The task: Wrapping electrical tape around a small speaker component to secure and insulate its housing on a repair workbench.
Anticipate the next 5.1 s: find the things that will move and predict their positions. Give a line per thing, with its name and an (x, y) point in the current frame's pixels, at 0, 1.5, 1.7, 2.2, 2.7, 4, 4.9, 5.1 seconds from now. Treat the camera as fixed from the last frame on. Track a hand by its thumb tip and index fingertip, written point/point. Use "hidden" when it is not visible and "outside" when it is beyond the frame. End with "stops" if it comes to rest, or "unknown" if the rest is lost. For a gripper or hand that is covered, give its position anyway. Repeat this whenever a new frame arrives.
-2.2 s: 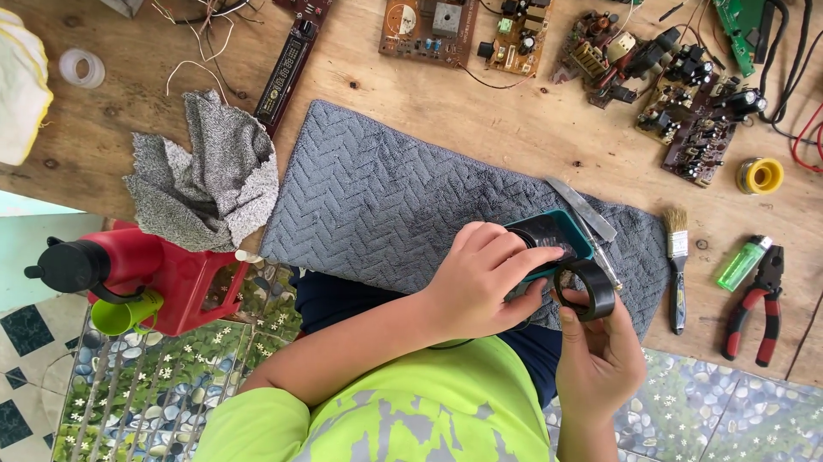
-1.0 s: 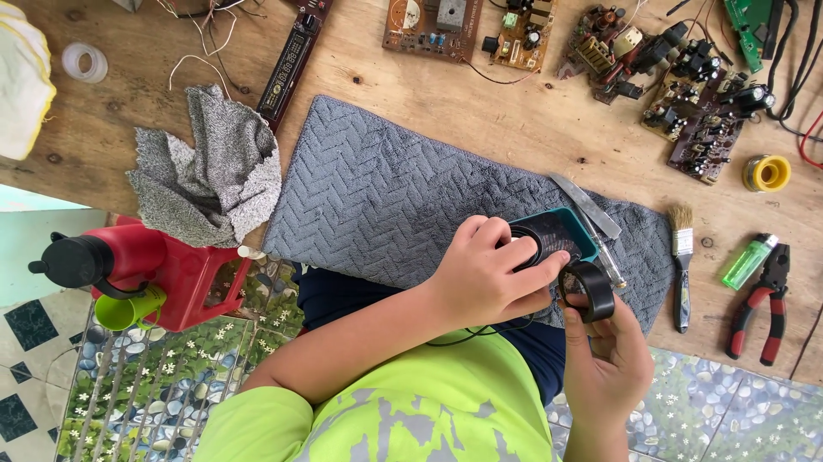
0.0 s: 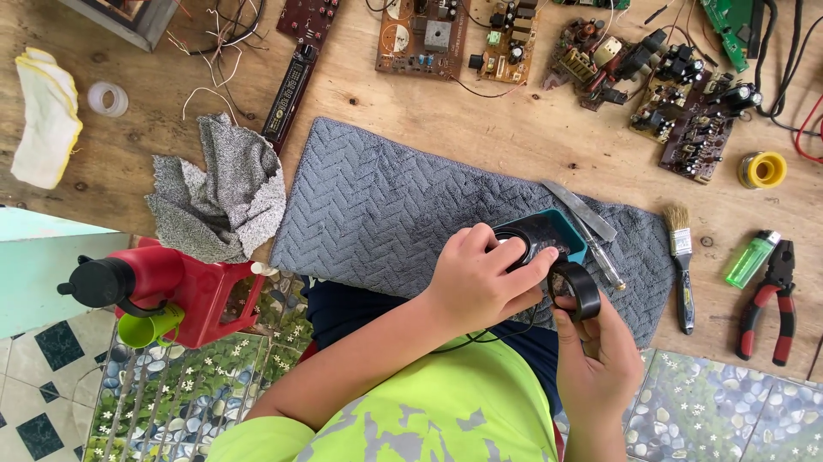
small black and teal speaker: (538, 240) (552, 232) (549, 230) (546, 238) (544, 241) (549, 254) (556, 262) (556, 272)
roll of black electrical tape: (574, 290) (570, 273) (568, 272) (566, 273) (569, 288) (580, 303) (567, 366) (572, 383)
left hand: (550, 277)/(553, 254) (543, 253)/(571, 234) (541, 245)/(567, 230) (537, 235)/(561, 219) (535, 233)/(561, 217) (539, 244)/(559, 214) (546, 296)/(529, 246) (538, 310)/(522, 255)
right hand: (560, 311)/(577, 290) (561, 297)/(572, 280) (559, 297)/(571, 276) (559, 294)/(564, 285) (558, 300)/(556, 295) (591, 319)/(576, 318) (559, 405)/(562, 384) (539, 410)/(571, 404)

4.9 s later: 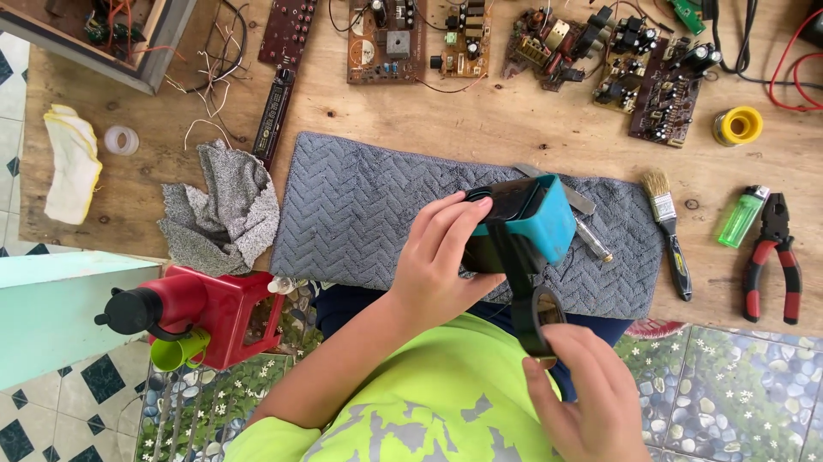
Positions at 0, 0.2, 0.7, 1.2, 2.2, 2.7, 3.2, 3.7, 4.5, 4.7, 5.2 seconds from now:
small black and teal speaker: (514, 225) (513, 233) (507, 247) (485, 221) (491, 228) (486, 228) (477, 224) (477, 223) (472, 219) (480, 218) (487, 221)
roll of black electrical tape: (539, 323) (542, 337) (547, 359) (568, 421) (591, 291) (570, 263) (565, 276) (560, 298) (534, 297) (532, 294) (491, 297)
left hand: (512, 259)/(485, 211) (504, 272)/(478, 219) (511, 302)/(474, 236) (491, 253)/(460, 208) (492, 248)/(485, 227) (489, 244)/(493, 229) (483, 249)/(488, 225) (492, 243)/(490, 225) (480, 253)/(489, 227) (489, 244)/(499, 229) (460, 247)/(491, 224)
right hand: (533, 360)/(537, 341) (513, 367)/(542, 357) (529, 360)/(558, 373) (572, 432)/(569, 427) (590, 311)/(627, 295) (562, 288)/(609, 282) (557, 302)/(601, 296) (548, 320)/(587, 314) (526, 319)/(548, 316) (516, 314)/(543, 311) (564, 297)/(575, 260)

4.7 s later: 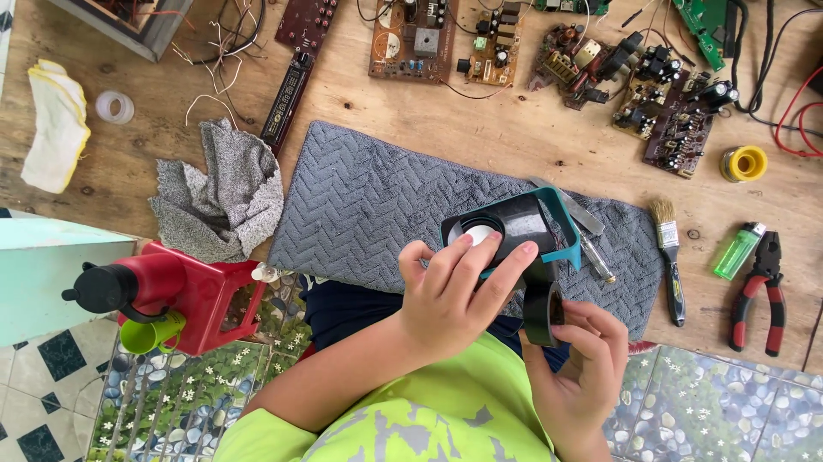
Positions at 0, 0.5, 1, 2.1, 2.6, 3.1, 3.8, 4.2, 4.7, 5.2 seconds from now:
small black and teal speaker: (508, 235) (520, 240) (524, 262) (513, 278) (528, 294) (524, 276) (510, 274) (513, 277) (506, 277) (491, 277)
roll of black electrical tape: (544, 313) (517, 318) (525, 363) (506, 333) (514, 330) (532, 338) (565, 366) (559, 359) (553, 368) (532, 345)
left hand: (514, 262)/(528, 249) (488, 264)/(524, 244) (531, 342)/(517, 262) (515, 318)/(502, 268) (541, 346)/(515, 269) (507, 309)/(520, 273) (527, 333)/(524, 276) (533, 327)/(517, 274) (522, 314)/(503, 286) (508, 323)/(469, 286)
right hand: (526, 331)/(556, 332) (581, 321)/(593, 284) (545, 302)/(566, 284) (500, 341)/(491, 335) (488, 355)/(503, 327) (520, 367)/(529, 356) (550, 390)/(570, 385) (544, 377)/(570, 381) (528, 360)/(554, 373) (517, 334)/(534, 338)

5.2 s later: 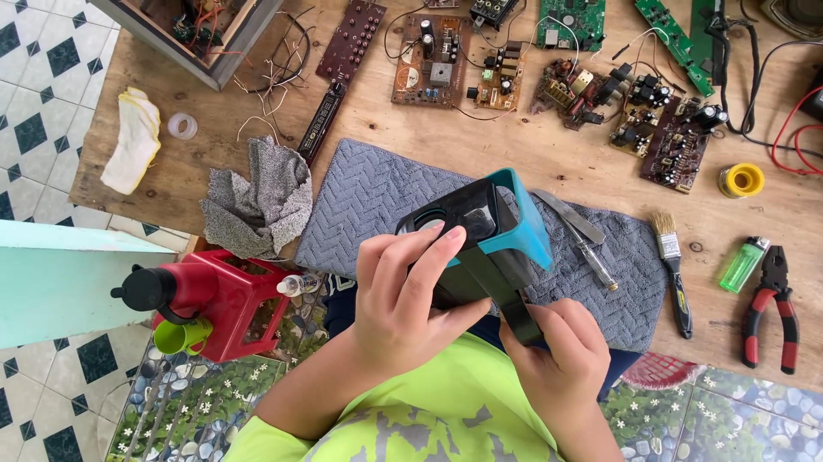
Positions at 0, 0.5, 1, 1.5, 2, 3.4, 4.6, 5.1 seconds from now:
small black and teal speaker: (476, 237) (459, 235) (453, 215) (465, 221) (435, 196) (431, 212) (469, 212) (475, 213)
roll of black electrical tape: (523, 323) (515, 301) (516, 272) (544, 269) (527, 278) (521, 259) (548, 252) (554, 249)
left hand: (493, 282)/(455, 239) (473, 276)/(430, 236) (469, 258)/(418, 215) (481, 272)/(405, 196) (456, 249)/(379, 188) (443, 257)/(372, 190) (472, 255)/(437, 189) (477, 253)/(442, 191)
right hand: (510, 313)/(526, 317) (497, 288)/(517, 289) (510, 248)/(517, 259) (556, 253)/(546, 261) (527, 280)/(536, 293) (516, 262)/(530, 271) (569, 251)/(563, 267) (581, 255)/(568, 262)

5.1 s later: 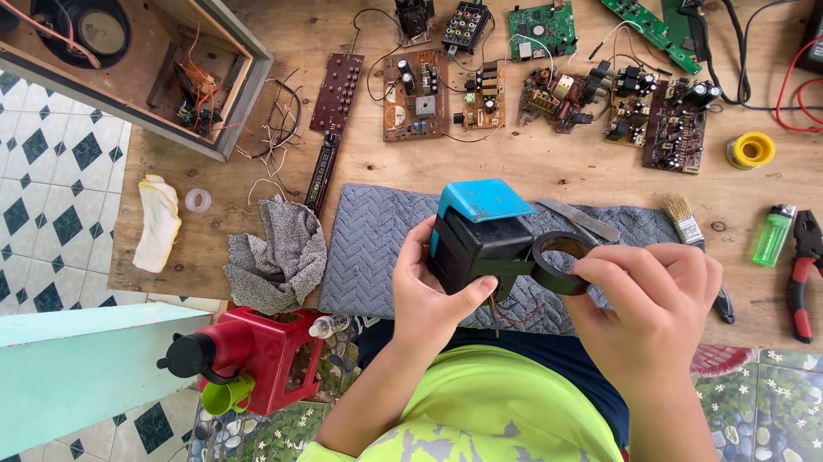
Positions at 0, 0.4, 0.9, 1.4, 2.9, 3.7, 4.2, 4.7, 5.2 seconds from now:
small black and teal speaker: (478, 239) (483, 237) (493, 243) (500, 250) (520, 305) (535, 344) (540, 354) (540, 354) (547, 317)
roll of black electrical tape: (563, 262) (566, 252) (561, 247) (565, 254) (615, 302) (610, 297) (589, 289) (591, 281) (632, 267)
left hand: (487, 279)/(444, 222) (495, 276)/(448, 221) (496, 281)/(460, 226) (501, 297)/(467, 228) (540, 367)/(500, 265) (537, 407)/(527, 298) (536, 413)/(539, 307) (533, 422)/(537, 307) (517, 344)/(528, 293)
right hand: (592, 263)/(579, 273) (581, 253)/(580, 263) (576, 255)/(573, 253) (579, 250)/(566, 265) (634, 283)/(631, 316) (631, 283)/(614, 284) (620, 273)/(591, 279) (617, 272)/(574, 263) (646, 255)/(595, 238)

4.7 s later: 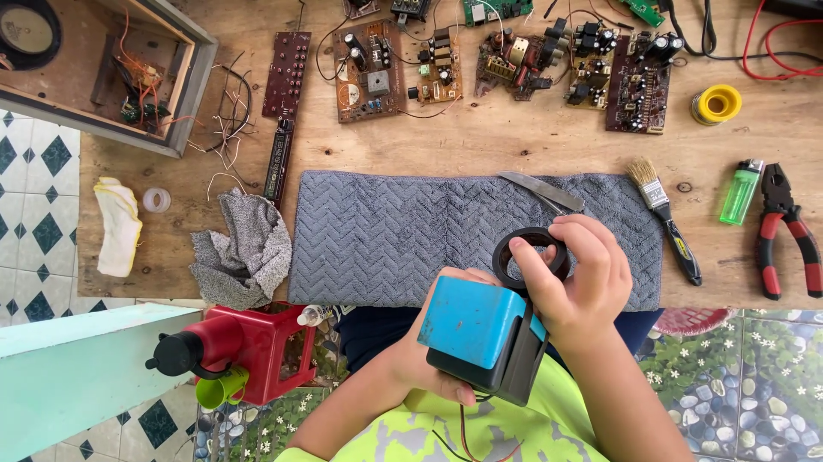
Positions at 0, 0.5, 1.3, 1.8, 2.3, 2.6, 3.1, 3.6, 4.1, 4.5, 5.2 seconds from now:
small black and teal speaker: (481, 339) (498, 298) (471, 308) (463, 344) (481, 363) (484, 377) (483, 374) (480, 371) (478, 371) (468, 339) (459, 358)
roll of black electrical tape: (531, 261) (568, 244) (532, 281) (527, 330) (538, 320) (537, 313) (533, 301) (521, 295) (510, 298) (532, 299) (513, 340)
left hand: (471, 409)/(481, 290) (466, 329)/(481, 274) (458, 328)/(464, 263) (449, 394)/(455, 307) (465, 417)/(467, 320) (466, 427)/(470, 330) (461, 415)/(467, 324) (458, 408)/(473, 337) (452, 393)/(474, 338) (448, 301)/(477, 273) (448, 345)/(457, 314)
right hand: (556, 249)/(515, 242) (581, 231)/(532, 215) (543, 260)/(538, 268) (550, 300)/(540, 339) (541, 298)/(546, 299) (523, 295)/(540, 287) (551, 268)/(517, 285) (532, 264)/(503, 285) (521, 274)/(489, 282) (512, 294)/(504, 278) (523, 323)/(520, 310)

